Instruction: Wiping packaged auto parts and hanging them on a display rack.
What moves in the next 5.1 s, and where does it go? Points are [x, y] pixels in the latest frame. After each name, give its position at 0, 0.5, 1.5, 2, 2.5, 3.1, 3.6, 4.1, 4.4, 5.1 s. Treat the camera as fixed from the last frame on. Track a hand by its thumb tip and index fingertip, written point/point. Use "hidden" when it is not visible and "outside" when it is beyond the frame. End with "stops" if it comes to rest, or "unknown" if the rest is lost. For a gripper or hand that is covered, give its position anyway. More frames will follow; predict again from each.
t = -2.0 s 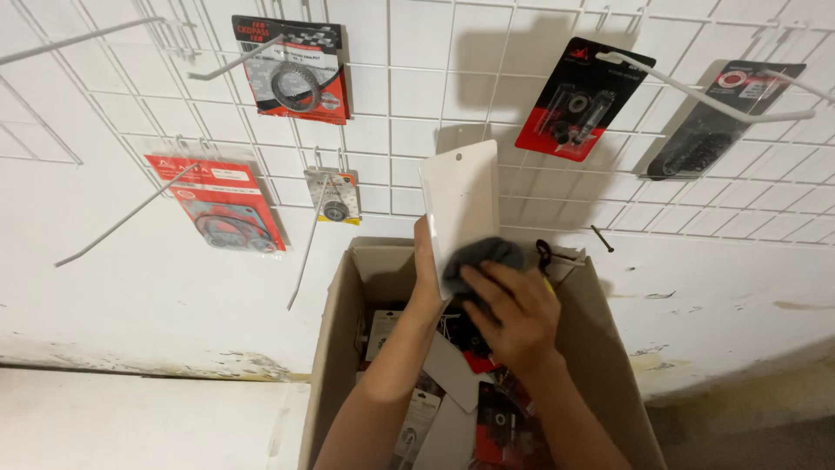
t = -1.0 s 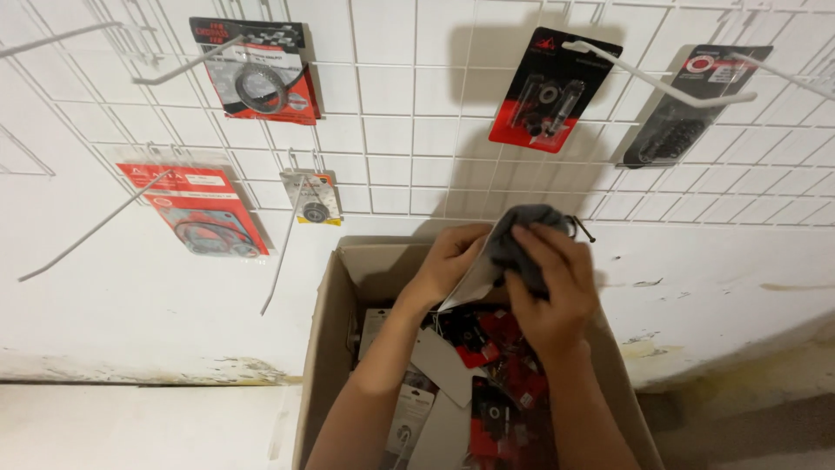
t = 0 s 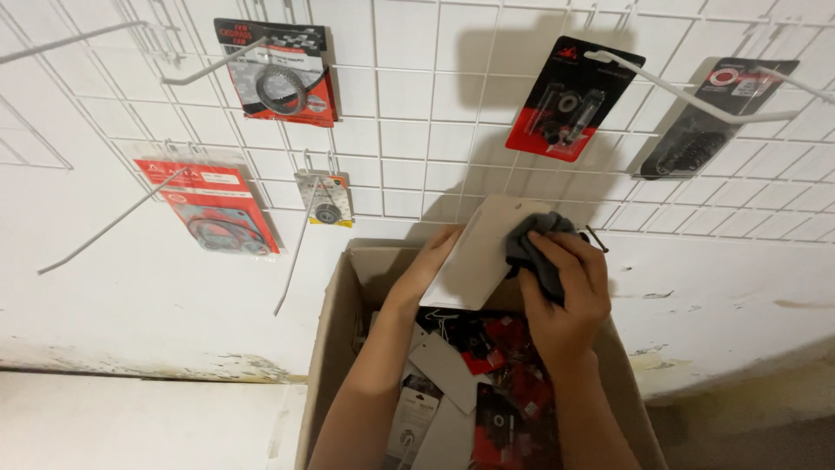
gray and yellow cloth: [538, 251] [467, 282] [510, 259] [491, 273] [501, 278] [532, 279] [454, 362] [461, 375] stops
gray blister pack of black springs: [480, 253] [424, 206] [496, 231] [504, 234] [488, 234] [494, 250] [465, 242] [530, 205] [591, 210] [768, 252]
left hand: [459, 235]/[472, 232] [443, 226]/[462, 222] [463, 216]/[474, 219] [476, 220]/[486, 228] [457, 218]/[469, 224] [482, 221]/[497, 221] [464, 208]/[467, 217] [492, 203]/[502, 207] [582, 241]/[574, 223] [760, 258]/[786, 200]
right hand: [524, 258]/[530, 235] [456, 297]/[455, 269] [501, 288]/[478, 268] [471, 298]/[454, 283] [490, 301]/[479, 281] [532, 282]/[520, 254] [480, 338]/[463, 330] [546, 256]/[541, 260] [648, 233]/[652, 235] outside

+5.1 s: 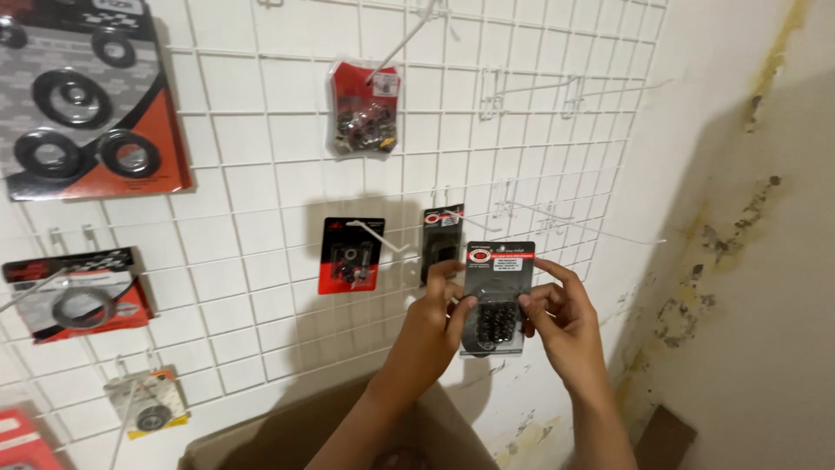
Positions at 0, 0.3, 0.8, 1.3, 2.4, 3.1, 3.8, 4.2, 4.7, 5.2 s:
gray and yellow cloth: outside outside outside outside outside outside outside [354, 442] outside [319, 453]
gray blister pack of black springs: [496, 298] [498, 281] [493, 272] [472, 264] [454, 245] [448, 250] stops
left hand: [469, 304]/[461, 268] [477, 284]/[467, 246] [474, 273]/[465, 236] [450, 271]/[447, 238] [438, 249]/[436, 223] [367, 418]/[363, 399] outside [345, 427]/[331, 420] [335, 432]/[335, 430] [324, 412]/[320, 405]
right hand: [524, 302]/[533, 262] [523, 284]/[541, 244] [516, 271]/[529, 233] [493, 264]/[505, 229] [473, 244]/[481, 224] [364, 402]/[355, 401] [356, 465]/[352, 457] [380, 376]/[371, 362] [343, 461]/[324, 428] [325, 465]/[325, 451]

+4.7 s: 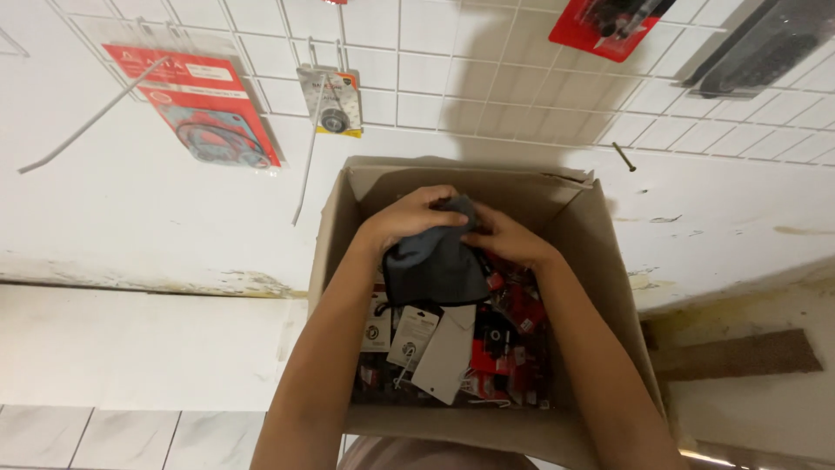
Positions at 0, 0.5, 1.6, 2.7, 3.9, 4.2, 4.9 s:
gray and yellow cloth: [433, 258] [445, 227] [488, 246] [492, 241] [545, 159] [572, 74] [489, 140]
red and black blister pack of small parts: [482, 284] [482, 284] [482, 284] [482, 284] [493, 189] [494, 111] [502, 114]
gray blister pack with white back: [446, 299] [446, 299] [446, 299] [416, 282] [436, 303] stops
left hand: [469, 216]/[465, 212] [464, 192]/[458, 182] [448, 211]/[448, 228] [457, 298]/[452, 289] [464, 174]/[478, 164] [470, 75]/[484, 80] [463, 100]/[496, 88]
right hand: [460, 242]/[451, 204] [446, 239]/[445, 224] [475, 240]/[495, 222] [478, 236]/[498, 216] [548, 159]/[562, 122] [565, 100]/[593, 50] [483, 188]/[494, 147]

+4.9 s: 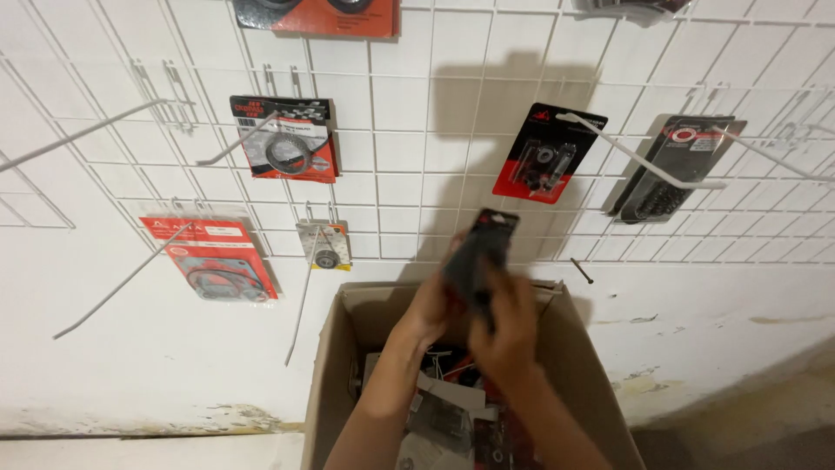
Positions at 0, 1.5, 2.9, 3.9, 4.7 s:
gray and yellow cloth: [475, 268] [518, 245] [480, 251] [490, 255] [481, 269]
red and black blister pack of small parts: [483, 248] [496, 269] [461, 243] [477, 275] [467, 246]
left hand: [453, 236]/[478, 225] [475, 247]/[496, 238] [430, 225]/[463, 222] [461, 260]/[481, 248] [431, 225]/[469, 208]
right hand: [476, 304]/[480, 271] [516, 282]/[524, 246] [507, 288]/[487, 252] [498, 265]/[491, 241] [501, 300]/[497, 264]

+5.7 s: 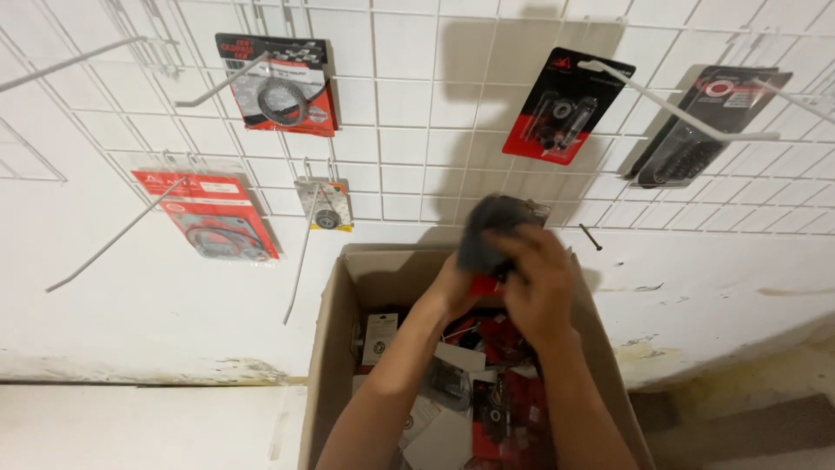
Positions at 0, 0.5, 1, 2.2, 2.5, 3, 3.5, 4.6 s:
gray and yellow cloth: [493, 232] [505, 228] [526, 222] [529, 218] [536, 214] [496, 241] [485, 242] [483, 245]
red and black blister pack of small parts: [497, 251] [483, 247] [491, 242] [496, 245] [492, 244] [450, 212] [438, 210] [437, 211]
left hand: [473, 216]/[501, 226] [469, 215]/[495, 229] [485, 204]/[503, 223] [491, 203]/[491, 210] [472, 195]/[489, 202] [412, 168]/[454, 167] [385, 172]/[444, 161] [386, 200]/[446, 182]
right hand: [513, 274]/[492, 240] [531, 266]/[508, 232] [538, 266]/[523, 230] [535, 262]/[530, 217] [547, 257]/[537, 217] [517, 279]/[493, 241] [500, 283]/[489, 245] [505, 280]/[482, 244]

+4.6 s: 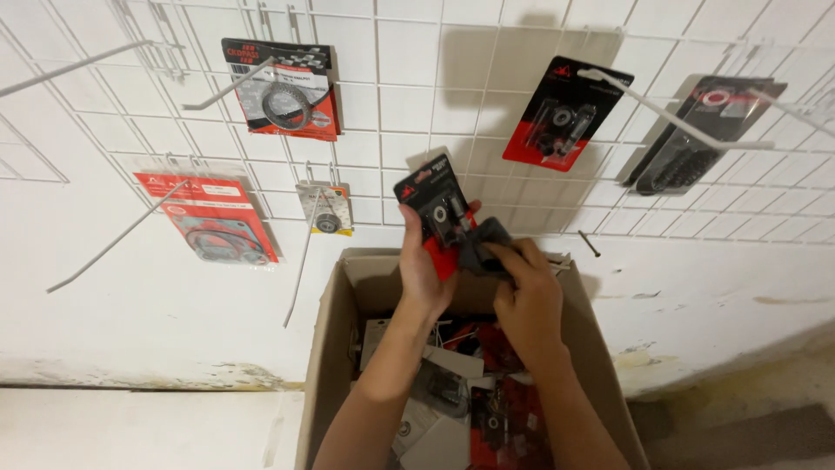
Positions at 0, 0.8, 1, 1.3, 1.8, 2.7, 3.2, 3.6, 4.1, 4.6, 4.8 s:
gray and yellow cloth: [484, 248] [481, 267] [556, 226] [496, 245] [526, 231] [539, 231] [515, 241] [507, 243] [515, 238] [543, 228] [511, 242]
red and black blister pack of small parts: [438, 214] [473, 219] [534, 260] [484, 229] [504, 251] [505, 260] [517, 274] [504, 261] [505, 261] [491, 250] [507, 267]
left hand: [388, 202]/[448, 185] [444, 211]/[482, 196] [516, 250]/[541, 223] [462, 198]/[483, 194] [486, 209]/[492, 208] [486, 222]/[487, 230] [482, 213]/[491, 222] [476, 213]/[510, 228] [483, 199]/[506, 206] [444, 201]/[482, 198] [475, 213]/[500, 215]
right hand: [506, 283]/[484, 247] [488, 278]/[478, 257] [561, 250]/[556, 226] [517, 284]/[498, 250] [535, 275]/[528, 229] [543, 278]/[541, 232] [530, 282]/[511, 248] [516, 284]/[501, 250] [535, 276]/[519, 244] [559, 268]/[541, 234] [530, 285]/[504, 247]

